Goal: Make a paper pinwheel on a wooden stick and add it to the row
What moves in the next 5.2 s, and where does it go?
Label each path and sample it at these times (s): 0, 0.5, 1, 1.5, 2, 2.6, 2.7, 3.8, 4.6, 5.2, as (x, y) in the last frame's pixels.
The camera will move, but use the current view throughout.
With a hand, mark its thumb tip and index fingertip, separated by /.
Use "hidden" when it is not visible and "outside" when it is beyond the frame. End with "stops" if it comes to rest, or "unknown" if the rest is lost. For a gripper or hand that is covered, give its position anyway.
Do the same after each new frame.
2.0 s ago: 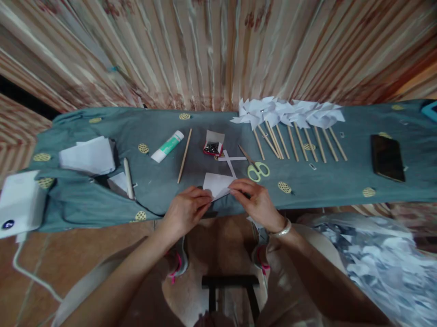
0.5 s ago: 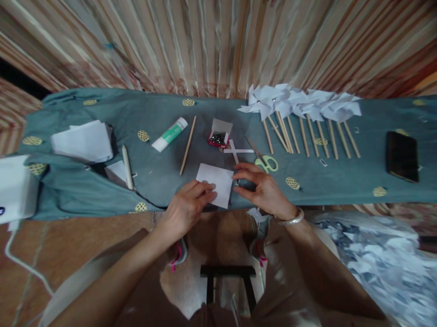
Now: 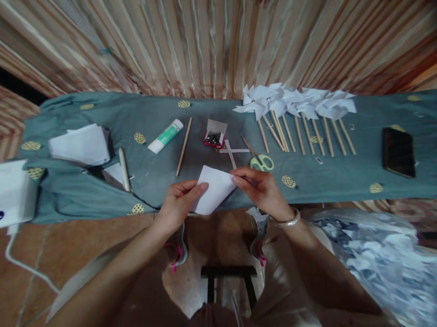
white paper square: (214, 189) (199, 163) (200, 173) (200, 172) (199, 173) (198, 173) (198, 173) (200, 174) (200, 175) (212, 181)
small red box of pins: (214, 136) (214, 136) (214, 136) (214, 136) (214, 136) (211, 133) (207, 128) (199, 117) stops
left hand: (211, 185)/(211, 191) (195, 182)/(205, 174) (199, 196)/(214, 187) (201, 198)/(214, 193) (197, 200)/(213, 196) (201, 200)/(213, 195) (202, 199)/(213, 195) (198, 202)/(214, 196) (200, 196)/(204, 188) (209, 203)/(212, 194)
right hand: (232, 178)/(227, 180) (242, 167)/(238, 163) (217, 183)/(216, 178) (219, 174)/(219, 172) (222, 160)/(219, 162) (213, 143)/(218, 129) (208, 136)/(213, 127) (219, 174)/(218, 170) (225, 182)/(214, 173) (221, 190)/(219, 193)

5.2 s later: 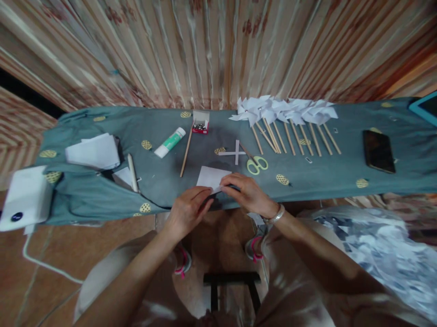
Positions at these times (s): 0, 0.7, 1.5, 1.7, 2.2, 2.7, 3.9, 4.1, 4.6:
white paper square: (213, 180) (205, 178) (204, 178) (204, 178) (205, 178) (206, 177) stops
left hand: (211, 200)/(214, 192) (209, 210)/(216, 191) (210, 211)/(215, 191) (211, 211)/(215, 191) (212, 212)/(216, 192) (211, 211)/(215, 192) (199, 216)/(206, 196) (197, 217)/(206, 196) (201, 216)/(206, 196)
right hand: (221, 188)/(220, 191) (208, 174)/(207, 178) (206, 172)/(205, 175) (206, 171)/(206, 175) (205, 171)/(206, 173) (208, 173)/(208, 156) (220, 175)/(216, 160) (213, 178)/(215, 160) (224, 174)/(218, 164)

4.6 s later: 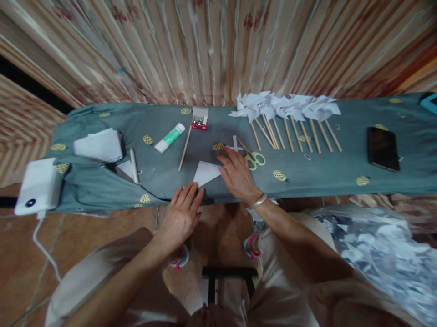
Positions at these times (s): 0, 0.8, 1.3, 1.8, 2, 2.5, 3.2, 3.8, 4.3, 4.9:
white paper square: (206, 173) (209, 170) (212, 162) (216, 166) (216, 169) (218, 179) (211, 176) stops
left hand: (198, 209)/(203, 190) (204, 178)/(197, 152) (205, 170)/(208, 152) (204, 177)/(212, 175) (213, 182)/(217, 182) (210, 194)/(214, 190) (203, 186)/(203, 173) (209, 202)/(220, 184) stops
right hand: (220, 169)/(216, 159) (209, 179)/(209, 162) (219, 160)/(216, 153) (226, 166)/(229, 158) (228, 171)/(226, 168) (230, 186)/(223, 187) (218, 173)/(218, 175) (220, 169)/(220, 173) stops

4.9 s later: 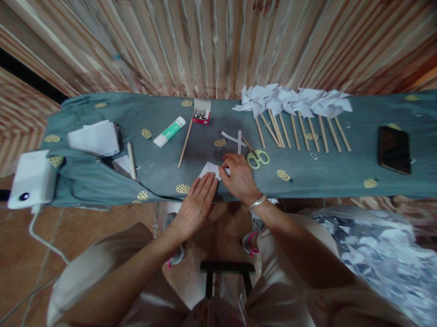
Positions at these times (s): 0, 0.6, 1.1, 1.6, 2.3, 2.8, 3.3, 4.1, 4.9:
white paper square: (210, 171) (216, 172) (213, 174) (213, 174) (216, 174) (212, 165) (202, 148) (197, 128) (207, 126)
green-handled scissors: (254, 154) (254, 154) (254, 154) (254, 154) (254, 154) (253, 153) (254, 155) (237, 170) (231, 172)
left hand: (209, 200)/(218, 180) (207, 201)/(215, 183) (193, 203)/(200, 191) (198, 191)/(200, 183) (221, 180)/(213, 184) (217, 167)/(210, 165) (207, 157)/(200, 152) (211, 137)/(201, 134) (222, 139)/(215, 138)
right hand: (222, 166)/(220, 168) (228, 174)/(230, 161) (239, 174)/(232, 164) (225, 178)/(223, 170) (239, 171)/(231, 169) (257, 158)/(254, 155) (257, 161)/(258, 156) (238, 175)/(225, 173) (230, 177)/(218, 172)

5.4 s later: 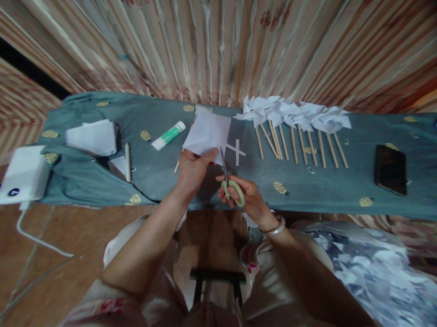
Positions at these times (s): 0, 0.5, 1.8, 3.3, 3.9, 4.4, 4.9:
white paper square: (208, 135) (207, 135) (212, 139) (217, 142) (201, 136) (228, 168) (239, 171)
green-handled scissors: (227, 182) (227, 181) (228, 181) (229, 180) (233, 185) (260, 164) (271, 158)
left hand: (220, 149)/(212, 145) (220, 149)/(213, 146) (222, 153)/(217, 151) (223, 158)/(219, 155) (209, 149)/(204, 145) (227, 169)/(224, 165) (226, 176)/(222, 181)
right hand: (226, 187)/(215, 182) (224, 188)/(217, 182) (220, 189)/(217, 182) (221, 189)/(219, 182) (229, 193)/(224, 187) (248, 168)/(248, 165) (254, 163)/(260, 157)

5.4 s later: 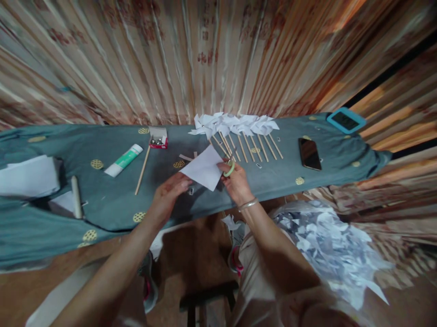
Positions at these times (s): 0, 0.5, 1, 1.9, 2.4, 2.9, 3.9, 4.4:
white paper square: (203, 168) (182, 169) (167, 162) (169, 164) (167, 163) (169, 165) (171, 166) (166, 164)
green-handled scissors: (230, 161) (215, 169) (194, 202) stops
left hand: (189, 180)/(187, 177) (182, 168)/(181, 168) (162, 162)/(165, 161) (164, 163)/(168, 162) (162, 163)/(165, 161) (163, 164)/(168, 164) (166, 165)/(169, 165) (159, 165)/(162, 163)
right hand: (217, 164)/(223, 161) (204, 169)/(207, 173) (188, 213)/(186, 209) (184, 214)/(185, 208) stops

